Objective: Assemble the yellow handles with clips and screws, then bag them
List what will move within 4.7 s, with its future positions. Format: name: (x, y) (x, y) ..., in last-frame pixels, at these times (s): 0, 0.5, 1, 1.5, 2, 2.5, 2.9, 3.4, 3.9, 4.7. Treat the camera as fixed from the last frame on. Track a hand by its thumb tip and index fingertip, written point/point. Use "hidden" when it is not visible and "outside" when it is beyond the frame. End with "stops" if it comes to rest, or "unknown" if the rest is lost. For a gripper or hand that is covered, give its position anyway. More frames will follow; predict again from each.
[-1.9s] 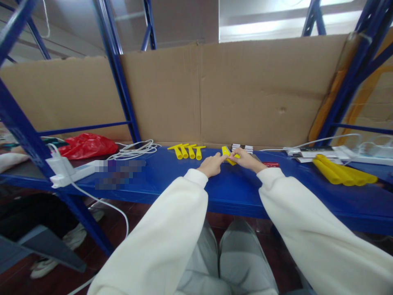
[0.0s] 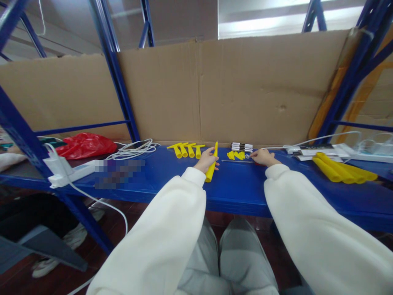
left hand: (218, 157)/(215, 146) (219, 158)/(216, 147) (218, 158)/(216, 147) (219, 158)/(216, 147) (221, 157)/(218, 146) (229, 161)/(228, 150) (229, 162)/(230, 151) (229, 161)/(230, 149) (217, 156)/(213, 145) (215, 157)/(211, 146)
right hand: (253, 157)/(248, 157) (255, 159)/(249, 158) (255, 157)/(252, 158) (253, 159)/(253, 160) (248, 151)/(247, 153) (231, 150)/(231, 152) (230, 151)/(230, 149) (229, 151)/(229, 152) (248, 155)/(247, 154) (255, 161)/(257, 157)

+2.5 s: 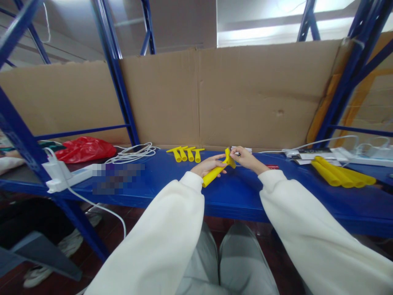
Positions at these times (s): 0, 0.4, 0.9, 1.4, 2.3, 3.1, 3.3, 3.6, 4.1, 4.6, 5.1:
yellow T-shaped plastic handle: (217, 170) (218, 171) (218, 170) (211, 167) stops
red-handled screwdriver: (270, 167) (270, 167) (270, 167) (270, 167) (247, 161) (246, 156) stops
left hand: (228, 165)/(227, 154) (228, 166)/(229, 154) (228, 165)/(229, 153) (216, 160)/(213, 149) stops
right hand: (230, 154)/(230, 156) (229, 155)/(229, 152) (228, 154)/(228, 156) (247, 159)/(246, 158) (254, 165)/(256, 160) (254, 161)/(255, 156) stops

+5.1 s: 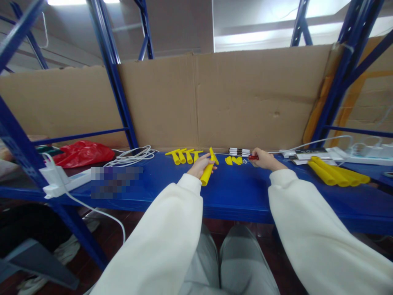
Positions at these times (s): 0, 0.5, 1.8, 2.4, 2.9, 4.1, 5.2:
right hand: (251, 160)/(252, 157) (252, 163)/(253, 158) (245, 162)/(248, 162) (244, 161)/(245, 161) (244, 161)/(245, 160) (241, 163)/(243, 161) (241, 164)/(244, 161)

